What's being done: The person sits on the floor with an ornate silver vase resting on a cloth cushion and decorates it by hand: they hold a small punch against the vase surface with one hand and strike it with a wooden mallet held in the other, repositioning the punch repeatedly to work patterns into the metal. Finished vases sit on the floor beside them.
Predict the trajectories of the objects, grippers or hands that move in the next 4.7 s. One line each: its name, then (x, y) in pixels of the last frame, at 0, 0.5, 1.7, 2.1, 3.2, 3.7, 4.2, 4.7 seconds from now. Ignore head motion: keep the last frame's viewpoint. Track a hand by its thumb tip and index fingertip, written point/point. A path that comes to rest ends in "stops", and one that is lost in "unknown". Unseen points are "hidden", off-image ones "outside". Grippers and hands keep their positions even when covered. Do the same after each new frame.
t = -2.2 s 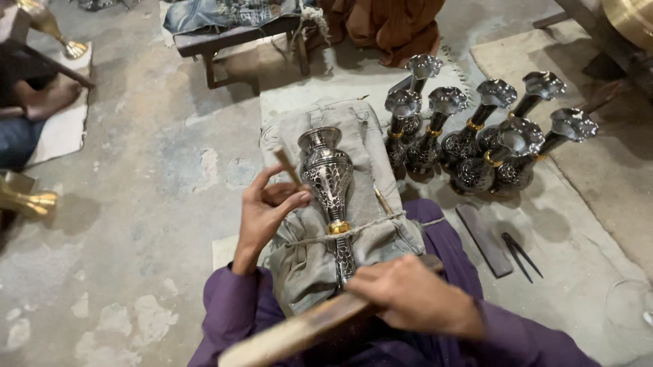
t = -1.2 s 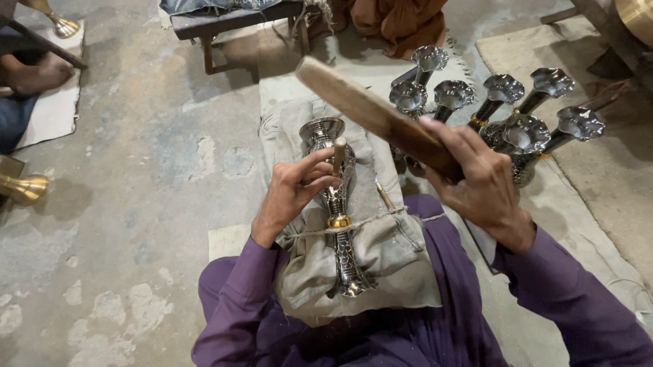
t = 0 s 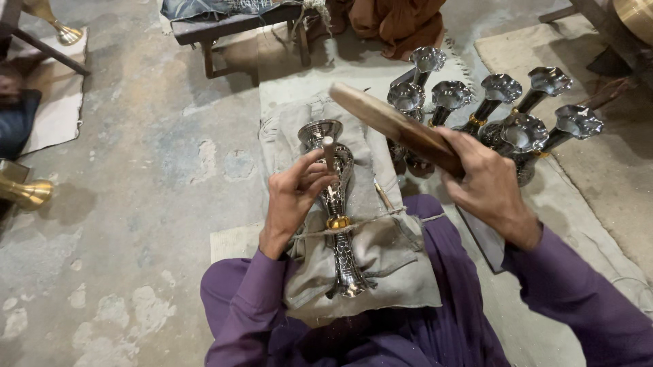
long wooden mallet stick: (403, 131) (369, 124) (406, 133) (399, 133) (367, 123) (375, 125) (391, 145) (337, 137)
small engraving punch: (330, 156) (308, 161) (317, 158) (320, 157) (317, 161) (303, 165) (299, 172) (301, 174)
left hand: (330, 179)/(322, 149) (311, 183)/(302, 152) (317, 179)/(309, 149) (319, 179)/(313, 149) (314, 183)/(309, 154) (311, 182)/(294, 153) (308, 185)/(291, 159) (311, 184)/(293, 161)
right hand: (440, 167)/(432, 127) (412, 142)/(390, 107) (436, 140)/(416, 101) (440, 143)/(421, 106) (405, 137)/(385, 99) (408, 150)/(391, 108) (402, 146)/(376, 125) (385, 144)/(359, 111)

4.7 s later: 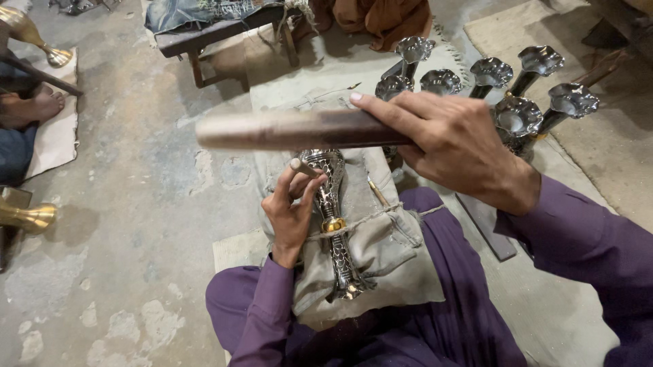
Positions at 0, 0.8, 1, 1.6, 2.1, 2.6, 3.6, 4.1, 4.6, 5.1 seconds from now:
long wooden mallet stick: (342, 129) (381, 124) (366, 114) (401, 118) (378, 118) (363, 121) (384, 129) (384, 126) (434, 115) (360, 149)
small engraving punch: (307, 170) (317, 163) (319, 161) (321, 156) (321, 156) (320, 158) (332, 157) (353, 149) (313, 155) (312, 169)
left hand: (318, 179)/(298, 158) (324, 175)/(307, 151) (326, 174)/(310, 152) (329, 173)/(314, 149) (328, 174)/(313, 149) (328, 176)/(311, 149) (332, 174)/(324, 146) (345, 173)/(349, 143) (323, 169)/(306, 144) (323, 176)/(308, 161)
right hand: (392, 133)/(362, 100) (412, 129)/(387, 97) (416, 130)/(394, 95) (414, 121)/(395, 93) (400, 118)/(379, 89) (394, 122)/(369, 93) (406, 135)/(397, 110) (421, 154)/(416, 121) (411, 192)/(414, 176) (407, 183)/(401, 139)

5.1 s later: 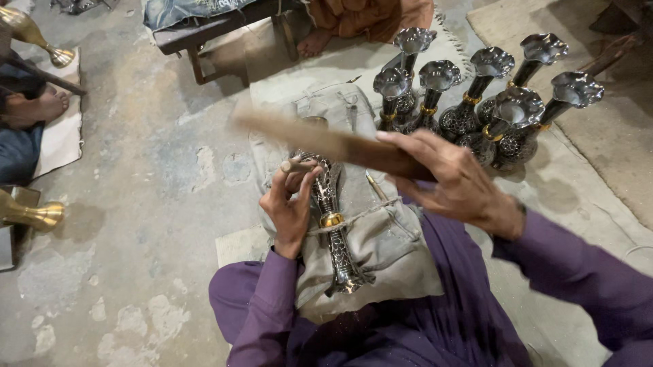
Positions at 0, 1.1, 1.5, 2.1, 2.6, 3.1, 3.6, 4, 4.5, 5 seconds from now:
long wooden mallet stick: (345, 146) (374, 126) (394, 121) (345, 124) (326, 122) (354, 128) (320, 139) (374, 126) (364, 102) (365, 119)
small engraving punch: (300, 167) (299, 166) (301, 164) (297, 161) (298, 161) (295, 164) (299, 168) (308, 155) (274, 160) (276, 169)
left hand: (311, 174)/(295, 159) (311, 170)/(293, 153) (310, 170)/(292, 153) (308, 170)/(290, 152) (308, 171)/(290, 153) (306, 173)/(288, 156) (308, 173)/(293, 162) (314, 170)/(301, 147) (291, 171)/(269, 150) (292, 175)/(269, 161)
right hand: (394, 179)/(386, 135) (391, 122)/(361, 96) (394, 117)/(363, 92) (380, 116)/(348, 85) (368, 118)/(343, 90) (375, 113)/(348, 99) (358, 126)/(337, 102) (393, 120)/(379, 100) (420, 125)/(399, 90) (388, 125)/(355, 97)

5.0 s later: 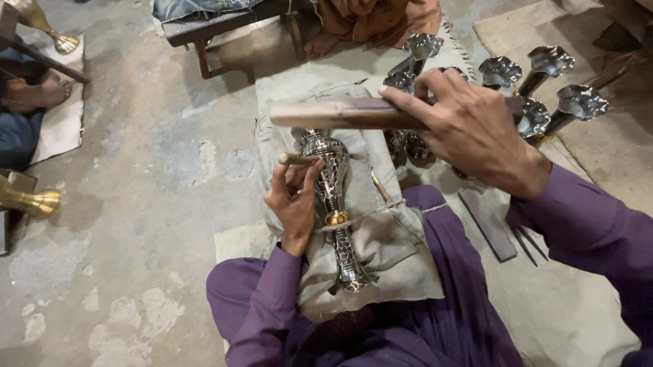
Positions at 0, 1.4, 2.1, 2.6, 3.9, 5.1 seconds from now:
long wooden mallet stick: (393, 113) (369, 115) (355, 114) (363, 112) (369, 107) (335, 134)
right hand: (414, 121)/(385, 91) (386, 104)/(344, 87) (380, 105)/(342, 83) (374, 108)/(338, 82) (374, 95)/(344, 82) (370, 107)/(342, 87)

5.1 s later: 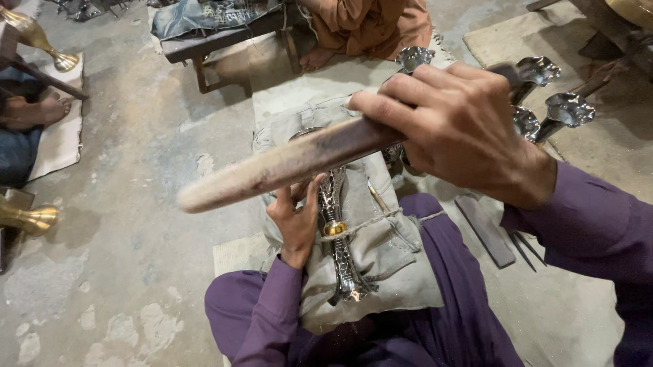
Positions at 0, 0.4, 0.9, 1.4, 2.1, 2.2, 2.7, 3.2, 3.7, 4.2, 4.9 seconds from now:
long wooden mallet stick: (347, 142) (392, 122) (395, 125) (393, 140) (393, 152) (385, 144) (375, 127) (369, 116) (401, 146) (410, 151) (404, 159)
small engraving punch: (308, 180) (304, 173) (246, 180) (261, 166) (316, 150) (318, 151) (314, 153) (315, 154) stops
left hand: (317, 179)/(303, 168) (320, 176)/(308, 164) (273, 178)/(244, 167) (282, 178)/(258, 145) (311, 169)/(312, 137) (312, 171)/(315, 141) (312, 171)/(312, 141) (311, 171)/(312, 145) (313, 172)/(317, 142) stops
right hand: (381, 114)/(354, 96) (377, 121)/(363, 100) (404, 220)/(392, 192) unknown

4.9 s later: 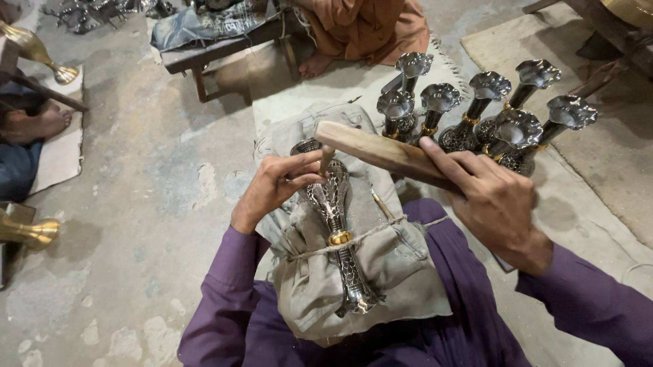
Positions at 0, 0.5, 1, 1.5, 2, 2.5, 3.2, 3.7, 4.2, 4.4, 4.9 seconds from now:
long wooden mallet stick: (413, 162) (401, 165) (389, 177) (438, 189) (390, 194) (390, 194) (409, 173) (410, 171) (416, 172) (410, 181) (415, 179)
small engraving punch: (325, 162) (325, 164) (333, 169) (337, 177) (313, 155) (328, 169) stops
left hand: (320, 180)/(325, 148) (317, 181)/(324, 151) (320, 185)/(332, 157) (315, 189)/(334, 166) (311, 179)/(315, 146) (317, 186)/(326, 158) (318, 186)/(323, 155) (318, 189)/(325, 158) (315, 190)/(325, 163) stops
right hand: (427, 185)/(427, 142) (432, 190)/(424, 146) (422, 209)/(401, 164) (426, 200)/(433, 167) (426, 222)/(408, 179) (415, 225)/(398, 179) (424, 191)/(427, 148) (425, 197)/(428, 156) (427, 205)/(430, 167) stops

